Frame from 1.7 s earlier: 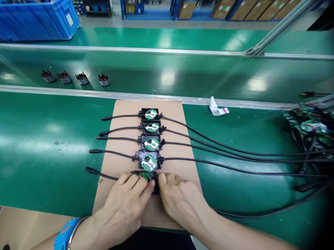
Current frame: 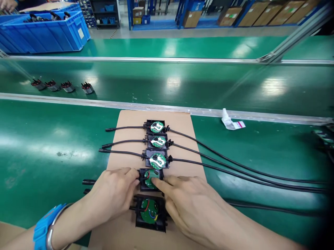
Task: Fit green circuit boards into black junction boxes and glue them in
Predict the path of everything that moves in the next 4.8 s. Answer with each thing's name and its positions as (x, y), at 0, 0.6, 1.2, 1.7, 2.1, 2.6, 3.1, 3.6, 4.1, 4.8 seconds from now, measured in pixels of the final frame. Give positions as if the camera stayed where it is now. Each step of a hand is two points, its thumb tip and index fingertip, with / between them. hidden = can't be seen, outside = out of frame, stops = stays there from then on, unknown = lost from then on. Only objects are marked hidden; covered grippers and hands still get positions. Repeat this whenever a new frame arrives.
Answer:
black junction box: (151, 180) (151, 179) (151, 182) (154, 180) (155, 178) (156, 180) (153, 193) stops
green circuit board with cables: (151, 179) (151, 178) (151, 182) (153, 177) (153, 174) (154, 175) (152, 191) stops
left hand: (133, 179)/(136, 182) (127, 187)/(132, 188) (133, 191)/(146, 177) (145, 189)/(150, 194) (141, 193)/(161, 182) (143, 194)/(161, 179) (140, 176)/(154, 166) (138, 162)/(143, 162) (142, 157)/(144, 160) (142, 155)/(143, 161)
right hand: (169, 195)/(156, 186) (164, 193)/(157, 190) (172, 199)/(154, 179) (168, 185)/(168, 193) (174, 184)/(172, 192) (170, 179)/(169, 179) (178, 179)/(174, 180) (186, 177)/(176, 179) (170, 169)/(160, 164) (165, 169)/(161, 169)

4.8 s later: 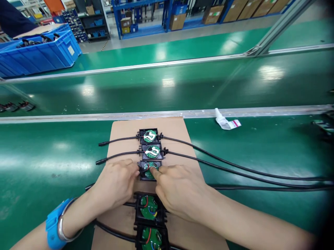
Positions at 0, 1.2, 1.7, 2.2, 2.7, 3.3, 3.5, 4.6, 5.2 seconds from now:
black junction box: (150, 171) (153, 173) (154, 171) (154, 172) (155, 184) (152, 187) stops
green circuit board with cables: (151, 170) (153, 171) (153, 169) (153, 170) (153, 181) (152, 186) stops
left hand: (134, 169)/(137, 175) (144, 181)/(152, 177) (142, 182)/(153, 181) (142, 186)/(158, 173) (145, 193)/(162, 182) (134, 155)/(137, 159) (138, 152)/(140, 153) (136, 155)/(138, 155) (137, 162)/(147, 151)
right hand: (160, 182)/(157, 181) (173, 185)/(165, 177) (170, 173)/(171, 181) (168, 173)/(169, 178) (172, 177)/(170, 183) (174, 160)/(168, 164) (169, 153)/(163, 157) (160, 156)/(156, 156) (164, 162)/(152, 153)

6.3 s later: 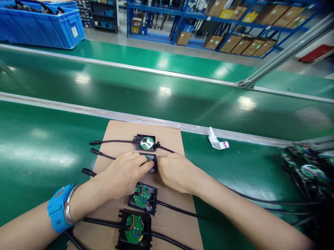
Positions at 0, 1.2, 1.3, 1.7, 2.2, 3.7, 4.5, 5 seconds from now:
black junction box: (149, 163) (143, 169) stops
green circuit board with cables: (148, 160) (142, 169) stops
left hand: (136, 173)/(152, 164) (131, 148)/(138, 140) (127, 142)/(129, 141) (131, 138)/(132, 141) (133, 137)/(133, 140) (133, 138)/(129, 140) (142, 148)/(144, 147) (136, 150)/(143, 150)
right hand: (161, 167)/(161, 173) (164, 152)/(162, 145) (165, 149)/(162, 142) (165, 146)/(161, 151) (156, 145)/(146, 144) (155, 150)/(149, 150) (162, 154)/(156, 145) (158, 146)/(157, 150)

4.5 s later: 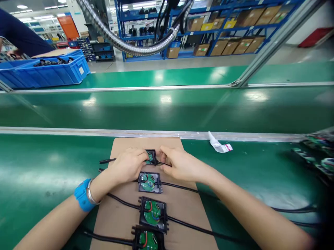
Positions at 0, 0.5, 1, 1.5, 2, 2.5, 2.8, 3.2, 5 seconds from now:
black junction box: (149, 239) (149, 239) (149, 239) (149, 239) (149, 239) (149, 239) (149, 239) (142, 247) hidden
black junction box: (149, 157) (149, 157) (151, 159) (146, 158) (147, 157) (140, 158) (139, 159) (143, 160) hidden
green circuit board with cables: (148, 241) (148, 241) (148, 241) (148, 241) (148, 241) (148, 241) (148, 241) (142, 248) hidden
green circuit board with cables: (150, 158) (149, 157) (150, 159) (147, 158) (148, 157) (139, 159) (139, 159) (143, 161) hidden
left hand: (145, 162)/(147, 160) (140, 165)/(146, 164) (141, 167)/(151, 161) (139, 167)/(153, 159) (138, 167)/(155, 158) (132, 156)/(133, 157) (130, 162)/(132, 162) outside outside
right hand: (164, 166)/(158, 158) (160, 158)/(160, 162) (159, 159)/(155, 161) (159, 155)/(156, 158) (159, 156)/(155, 159) (143, 162)/(142, 160) (139, 170)/(138, 163) outside unknown

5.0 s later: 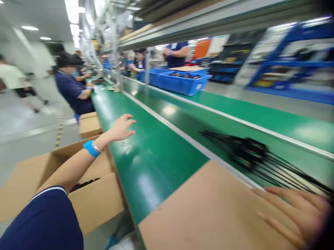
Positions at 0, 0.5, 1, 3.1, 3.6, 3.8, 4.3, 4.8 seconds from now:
black junction box: hidden hidden hidden (176, 190) (266, 249) outside outside hidden
black junction box: hidden hidden hidden (190, 176) (235, 217) (227, 203) (283, 238) hidden
left hand: (132, 133)/(133, 124) (63, 180)/(62, 176) (87, 168)/(87, 163) (173, 180)/(176, 180) (239, 232)/(262, 228) (251, 215)/(250, 210) (293, 249)/outside (246, 223)/(240, 213)

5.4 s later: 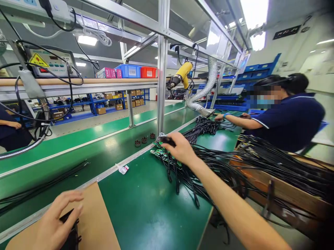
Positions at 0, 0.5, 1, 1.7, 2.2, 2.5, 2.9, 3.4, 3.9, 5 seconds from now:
strip of green circuit boards with cables: (167, 141) (72, 238) outside hidden hidden outside outside outside outside outside
green circuit board with cables: hidden hidden hidden hidden hidden hidden (55, 245) (60, 229) (59, 217) (58, 216)
green circuit board with cables: hidden hidden hidden hidden hidden hidden outside (64, 249) stops
left hand: (81, 210)/(81, 200) outside/(108, 204) unknown
right hand: (161, 146)/(163, 142) outside/(89, 213) (127, 249)/(128, 174) (71, 212)/(68, 188) outside (74, 184)/(88, 181) (113, 214)/(108, 201) (63, 235)/(66, 226) (75, 214)/(72, 213) outside

